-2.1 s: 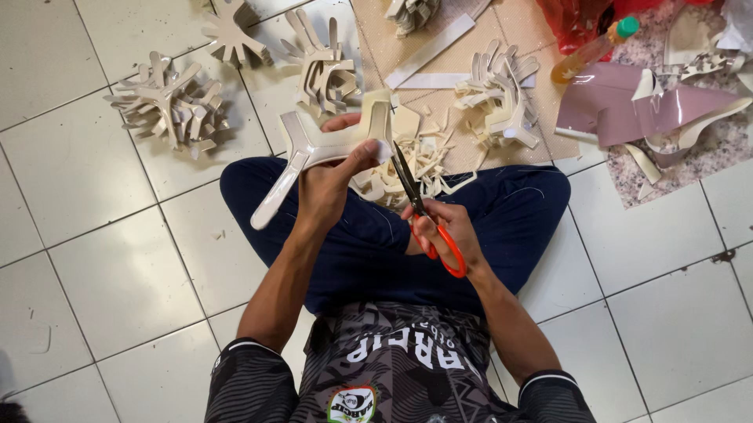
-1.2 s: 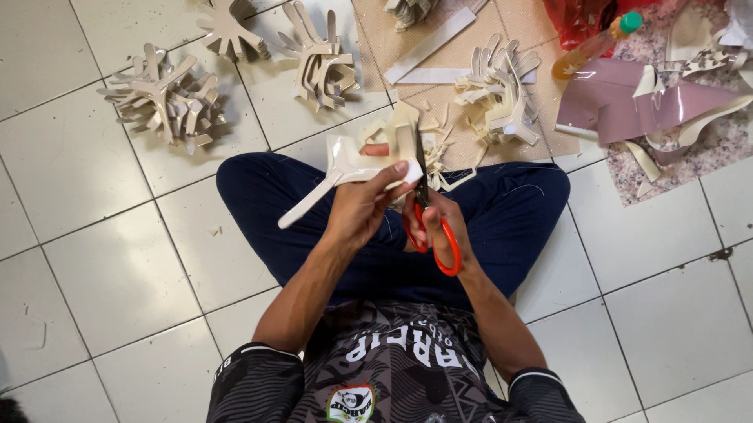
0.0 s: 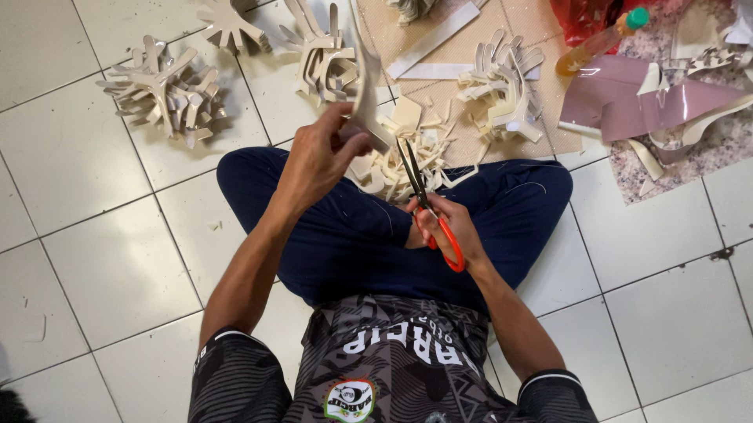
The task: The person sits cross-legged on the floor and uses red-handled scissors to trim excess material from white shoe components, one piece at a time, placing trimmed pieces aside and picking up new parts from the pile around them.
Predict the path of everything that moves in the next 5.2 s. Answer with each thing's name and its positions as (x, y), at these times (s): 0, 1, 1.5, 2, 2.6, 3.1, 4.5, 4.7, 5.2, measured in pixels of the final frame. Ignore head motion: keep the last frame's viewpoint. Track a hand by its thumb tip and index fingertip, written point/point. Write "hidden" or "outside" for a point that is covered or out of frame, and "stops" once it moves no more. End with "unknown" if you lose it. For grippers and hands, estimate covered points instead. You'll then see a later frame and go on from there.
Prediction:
red-handled scissors: (427, 208) (420, 216) (423, 209) (423, 213) (423, 215) (432, 197) (436, 224) stops
white branched shoe strap piece: (366, 100) (402, 120) (400, 129) (398, 139) (402, 149) (432, 176) (378, 156) (382, 160) (387, 177)
left hand: (365, 137)/(359, 113) (386, 164)/(387, 130) (409, 178)/(396, 137) (391, 147)/(386, 148) (380, 142)/(374, 131) (407, 171)/(408, 162) (387, 172)/(376, 151) (385, 158)/(383, 143) (392, 169)/(383, 160)
right hand: (420, 212)/(408, 212) (421, 224)/(402, 223) (422, 214)/(410, 226) (426, 218)/(408, 224) (421, 219)/(411, 230) (436, 203)/(414, 209) (432, 235)/(432, 242) (431, 233)/(432, 241) (436, 227)/(429, 240)

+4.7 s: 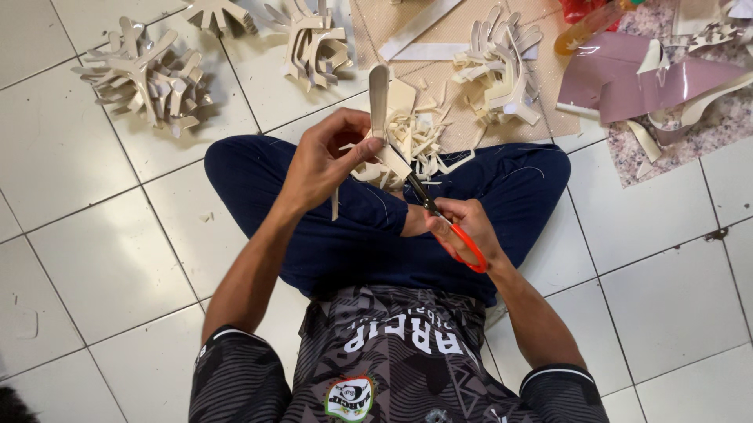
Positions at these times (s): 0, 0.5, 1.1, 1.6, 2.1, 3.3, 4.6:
red-handled scissors: (434, 210) (434, 210) (475, 192) (512, 194) (507, 199) (461, 198) (457, 191)
white branched shoe strap piece: (376, 147) (383, 164) (307, 20) (306, 28) stops
white branched shoe strap piece: hidden hidden hidden hidden (497, 64) (437, 126) (406, 143)
left hand: (379, 145)/(377, 129) (388, 156)/(378, 147) (303, 18)/(280, 7) (419, 69)/(417, 54) (531, 78)/(519, 64) (426, 135)/(423, 126) (410, 151)/(398, 134)
right hand: (428, 221)/(429, 228) (433, 214)/(426, 228) (478, 187)/(461, 203) (508, 188)/(494, 200) (505, 190)/(488, 198) (473, 196)/(440, 210) (430, 205)/(463, 182)

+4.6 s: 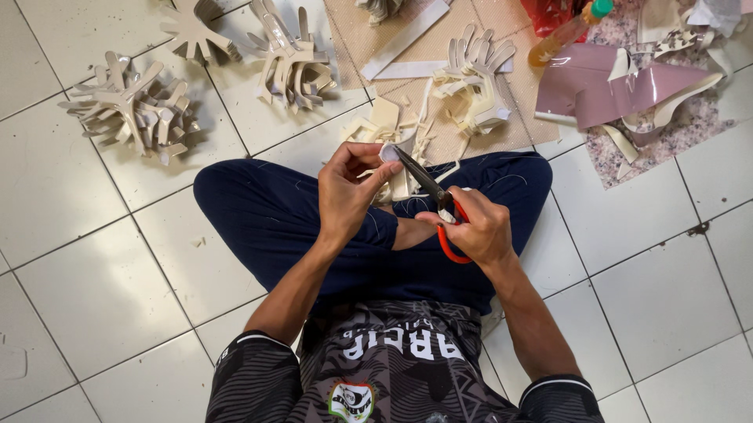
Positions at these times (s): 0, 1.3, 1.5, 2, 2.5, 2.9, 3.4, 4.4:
red-handled scissors: (445, 202) (419, 215) (421, 215) (467, 154) (453, 167) (442, 184) (433, 214) (430, 190)
white branched shoe strap piece: (392, 159) (354, 92) (358, 94) (416, 158) (425, 158) (404, 154) (401, 157) (388, 132)
left hand: (396, 167)/(383, 150) (378, 130)/(374, 130) (379, 135)/(374, 136) (424, 197)/(416, 194) (419, 150)/(416, 142) (395, 141)/(394, 139) (392, 145)/(392, 142) (387, 169)/(377, 153)
right hand: (419, 217)/(450, 193) (427, 215)/(403, 226) (441, 213)/(409, 231) (427, 162)/(448, 149) (424, 166)/(444, 153) (425, 198)/(428, 191) (456, 218)/(422, 232) (416, 181)/(427, 167)

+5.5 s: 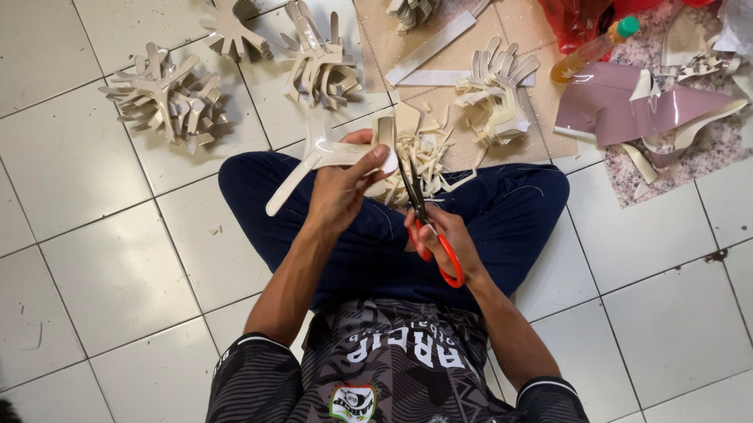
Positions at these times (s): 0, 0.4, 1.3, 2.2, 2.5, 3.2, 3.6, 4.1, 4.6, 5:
red-handled scissors: (424, 219) (429, 208) (431, 222) (424, 219) (424, 221) (426, 210) (421, 215) (426, 220) (427, 210) (431, 202)
white branched shoe strap piece: (341, 153) (368, 170) (344, 131) (400, 116) (400, 116) (404, 135) (395, 138) (394, 148) (414, 169) (437, 179)
left hand: (379, 150)/(375, 134) (399, 169)/(398, 154) (375, 168)/(385, 152) (384, 157)/(380, 128) (377, 150)/(383, 133) (405, 176)/(400, 155) (390, 147)/(383, 150) (387, 144)/(385, 120) (398, 160)/(388, 154) (408, 169)/(403, 164)
right hand: (422, 230)/(407, 226) (434, 211)/(413, 220) (434, 228)/(420, 238) (420, 227)/(416, 235) (421, 227)/(415, 243) (428, 215)/(412, 228) (426, 223)/(409, 232) (427, 224)/(416, 242) (431, 214)/(407, 212) (436, 205)/(416, 216)

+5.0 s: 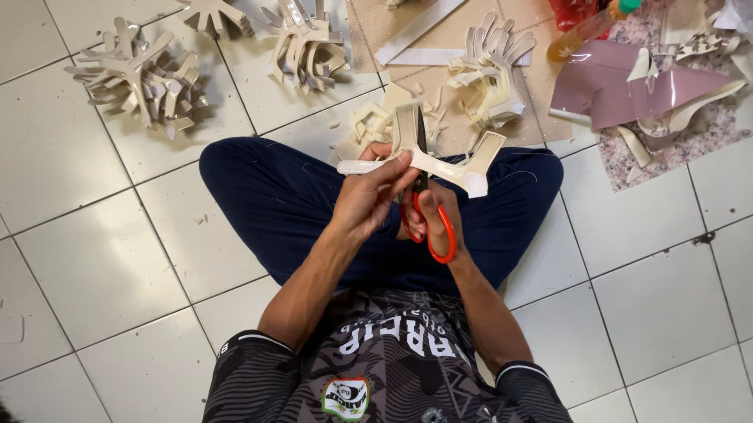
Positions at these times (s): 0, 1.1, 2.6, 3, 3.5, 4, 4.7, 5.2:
red-handled scissors: (424, 189) (431, 194) (447, 193) (459, 196) (484, 198) (502, 194) (489, 176) (479, 100)
white branched shoe strap piece: (429, 166) (362, 129) (359, 172) (312, 26) stops
white branched shoe strap piece: hidden hidden hidden hidden hidden (483, 76) (481, 73) (520, 15)
left hand: (399, 156)/(395, 150) (373, 141)/(365, 127) (367, 145)/(362, 134) (306, 24)/(281, 5) (334, 60)/(324, 41) (512, 95)/(528, 85) (475, 49)/(490, 34) (523, 3)/(530, 2)
right hand: (429, 193)/(408, 203) (429, 205)/(416, 206) (441, 192)/(433, 204) (456, 191)/(444, 206) (480, 191)/(467, 211) (507, 186)/(482, 190) (480, 165)/(468, 175) (470, 90)/(495, 63)

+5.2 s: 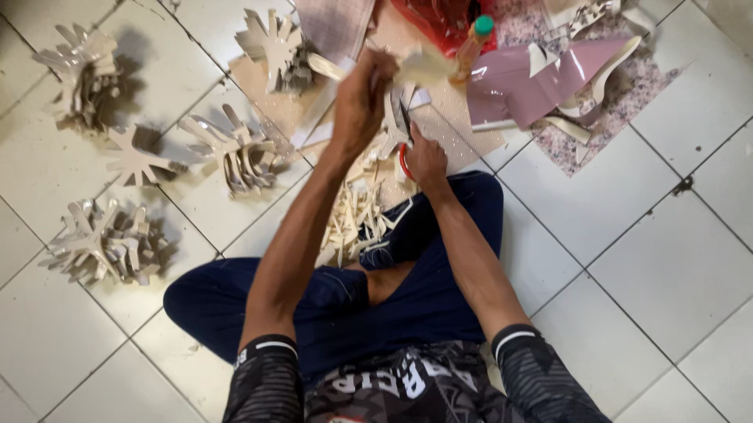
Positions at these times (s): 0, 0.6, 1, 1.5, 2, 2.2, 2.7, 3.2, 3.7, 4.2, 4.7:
red-handled scissors: (408, 139) (392, 221) (408, 224) (433, 182) (392, 232) (392, 231) (410, 216) (413, 222) (405, 228) (382, 278) (410, 239)
white branched shoe strap piece: (400, 68) (341, 165) (359, 188) (359, 194) (337, 198) (338, 200) (346, 196) (339, 206) (360, 200) (329, 190) (343, 205)
left hand: (392, 64)/(397, 62) (320, 168)/(317, 162) (335, 194)/(330, 187) (336, 221)/(336, 203) (334, 224)/(324, 214) (338, 228)/(327, 220) (348, 240)/(346, 234) (354, 231)/(344, 218) (348, 230)/(355, 223) (316, 216)/(316, 215) (329, 228)/(335, 225)
right hand: (396, 135)/(408, 103) (404, 220)/(380, 236) (405, 231)/(393, 230) (397, 196)/(413, 184) (376, 252)/(397, 222) (380, 249)/(402, 220) (396, 247)/(390, 213) (378, 242)/(391, 220) (373, 250)/(383, 223) (392, 272)/(376, 293) (390, 255)/(395, 247)

